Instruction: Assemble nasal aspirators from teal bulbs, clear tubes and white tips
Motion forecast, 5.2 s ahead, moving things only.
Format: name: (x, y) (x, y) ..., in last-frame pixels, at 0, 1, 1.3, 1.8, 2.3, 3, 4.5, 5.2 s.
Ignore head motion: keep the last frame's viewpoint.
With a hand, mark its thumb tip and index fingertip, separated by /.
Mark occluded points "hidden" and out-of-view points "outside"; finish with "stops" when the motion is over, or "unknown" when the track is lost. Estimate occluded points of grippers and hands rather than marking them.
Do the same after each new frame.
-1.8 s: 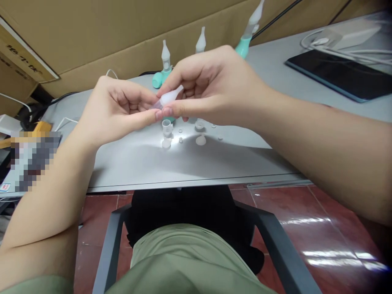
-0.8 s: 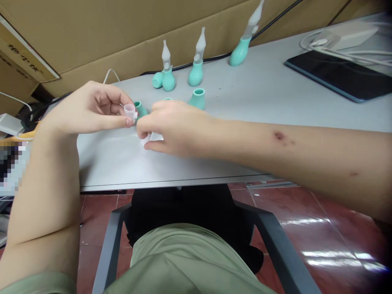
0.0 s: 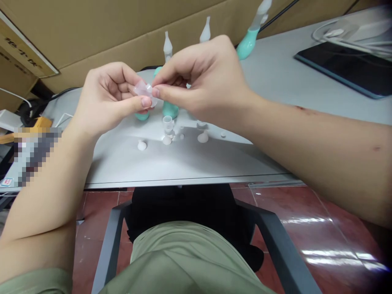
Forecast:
white nozzle tip: (142, 145) (142, 145) (142, 145) (142, 145) (142, 145) (142, 145) (145, 89) (145, 93)
clear tube: (145, 92) (151, 99) (148, 102) (146, 103) (136, 117) (138, 125) stops
left hand: (153, 113)/(143, 92) (160, 116)/(152, 95) (158, 118)/(149, 98) (154, 122)/(145, 101) (138, 131)/(138, 117) (134, 135)/(134, 125) (159, 99)/(147, 91) (159, 104)/(154, 89)
right hand: (145, 89)/(149, 93) (148, 94)/(153, 101) (145, 95)/(153, 102) (127, 90)/(146, 101) (150, 104)/(151, 110) (146, 126)/(150, 127) (144, 85)/(147, 89) (139, 100)/(154, 96)

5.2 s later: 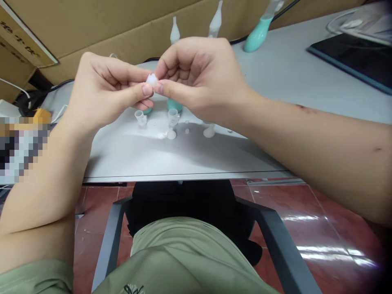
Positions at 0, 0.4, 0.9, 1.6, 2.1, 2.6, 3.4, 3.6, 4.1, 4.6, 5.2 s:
white nozzle tip: (151, 81) (153, 78) (154, 71) (152, 74) (135, 110) (140, 132) (140, 134) (141, 135) (139, 133) hidden hidden
left hand: (165, 95)/(160, 77) (160, 93)/(160, 73) (170, 84)/(166, 72) (170, 83)/(158, 80) (138, 118)/(141, 113) (134, 131)/(132, 139) (134, 133)/(138, 138) (130, 133)/(138, 139) (132, 134)/(135, 135) (172, 134)/(172, 131) (172, 131)/(168, 140)
right hand: (143, 91)/(161, 85) (139, 92)/(164, 80) (139, 83)/(160, 67) (135, 80)/(160, 70) (159, 111)/(149, 118) (164, 123)/(163, 138) (164, 137)/(172, 147) (154, 132)/(163, 144) (153, 116)/(157, 130) (206, 80)/(190, 92) (188, 116)/(191, 122)

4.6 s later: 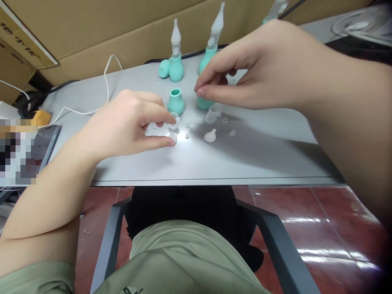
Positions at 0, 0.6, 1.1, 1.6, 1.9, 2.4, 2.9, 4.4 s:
white nozzle tip: (173, 137) (173, 137) (173, 128) (177, 99) (177, 100) (179, 100) (179, 102) (175, 136)
small clear valve: (187, 136) (187, 136) (186, 119) (184, 95) (181, 93) hidden hidden hidden
left hand: (171, 138)/(172, 135) (172, 136)/(168, 144) (166, 127)/(160, 132) (180, 114)/(172, 100) (181, 110)/(181, 94) (184, 114)/(176, 99) (181, 114)/(175, 104) (172, 135)/(182, 133)
right hand: (207, 85)/(191, 96) (187, 120)/(191, 125) (193, 129)/(193, 141) (164, 99)/(179, 95) (163, 106)/(183, 101) (169, 99)/(177, 91) (171, 109)/(182, 100) (180, 121)/(193, 124)

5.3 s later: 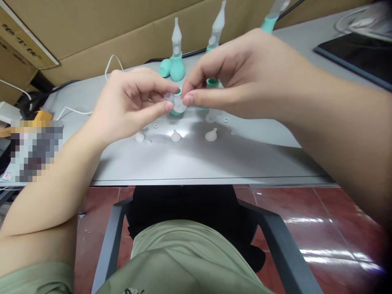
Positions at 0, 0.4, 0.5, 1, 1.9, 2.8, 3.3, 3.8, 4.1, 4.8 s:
clear tube: (176, 102) (179, 99) (180, 100) (182, 99) (177, 95) (179, 96) (182, 97) (196, 65) (201, 64) (205, 59)
teal bulb: (176, 112) (176, 112) (176, 112) (176, 112) (176, 112) (176, 112) (176, 112) (176, 112) (175, 104) (166, 95)
left hand: (183, 115)/(179, 94) (182, 101)/(180, 91) (184, 100)/(181, 90) (183, 117)/(181, 88) (193, 82)/(175, 88) (186, 91)/(175, 87) (199, 86)/(176, 90) (175, 79)/(185, 61) (167, 107)/(181, 98) (168, 98)/(177, 50)
right hand: (171, 106)/(181, 104) (168, 104)/(179, 92) (169, 102)/(179, 93) (176, 95)/(184, 90) (172, 102)/(176, 97) (173, 102)/(175, 103) (176, 103)/(174, 105) (199, 79)/(172, 65) (190, 81)/(179, 66) (186, 85)/(203, 48)

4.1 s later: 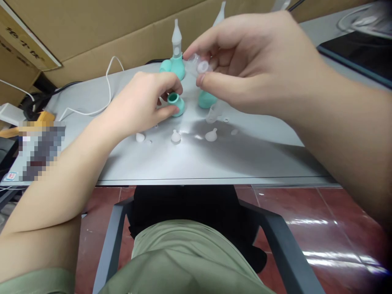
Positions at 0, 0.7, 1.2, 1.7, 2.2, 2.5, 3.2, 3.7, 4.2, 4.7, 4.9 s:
white nozzle tip: (176, 137) (176, 137) (176, 137) (176, 137) (176, 137) (176, 137) (176, 137) (176, 136) (192, 71) (192, 81) (192, 82)
clear tube: (201, 65) (205, 61) (192, 74) (188, 82) (185, 90) (184, 92) (180, 86) (171, 89) (176, 83) (177, 89) (177, 89)
teal bulb: (176, 105) (167, 97) (165, 100) (161, 99) (158, 100) (157, 99) (154, 98) (148, 97) (149, 95) (150, 98) (150, 98)
left hand: (168, 107)/(182, 98) (169, 99)/(178, 52) (187, 105)/(182, 90) (183, 100)/(183, 91) (183, 107)/(178, 94) (183, 109)/(179, 93) (180, 103)/(180, 89) (172, 105)/(172, 91) (177, 107)/(176, 82) (178, 104)/(181, 89) (183, 101)/(180, 91)
right hand: (190, 82)/(179, 67) (186, 86)/(202, 50) (178, 87)/(195, 62) (173, 100)/(198, 74) (173, 105)/(193, 86) (162, 113)/(195, 90) (164, 107)/(188, 86) (182, 129)/(181, 141) (182, 67)/(192, 61) (186, 80)/(183, 72) (186, 80)/(182, 77)

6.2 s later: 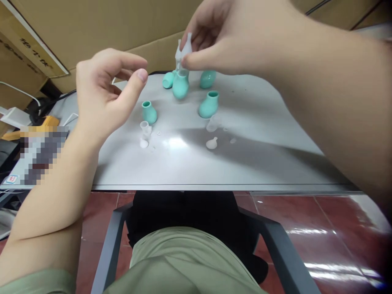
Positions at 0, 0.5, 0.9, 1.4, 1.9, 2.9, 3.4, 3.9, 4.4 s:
white nozzle tip: (144, 144) (144, 144) (144, 144) (144, 144) (144, 144) (162, 101) (170, 96) (171, 97) (174, 103)
white nozzle tip: (187, 49) (163, 66) stops
clear tube: (183, 68) (164, 79) stops
teal bulb: (180, 87) (166, 93) (166, 93) (166, 93) (166, 93) (166, 93) (166, 93) hidden hidden
small clear valve: (153, 148) (153, 148) (153, 148) (153, 148) (153, 148) (177, 99) (177, 95) hidden hidden
left hand: (134, 82)/(141, 64) (152, 113)/(143, 89) (151, 130)/(147, 103) (153, 123)/(147, 104) (149, 132)/(144, 129) (163, 104)/(152, 97) (171, 103)/(158, 101) (171, 107)/(166, 94) (179, 111)/(174, 97)
right hand: (190, 59)/(180, 55) (171, 74)/(163, 52) (205, 82)/(204, 83) (205, 90)/(202, 95) (162, 147)/(166, 151) (179, 101)/(178, 103) (171, 96)/(174, 96) (175, 94)/(176, 99) (176, 106)/(181, 104)

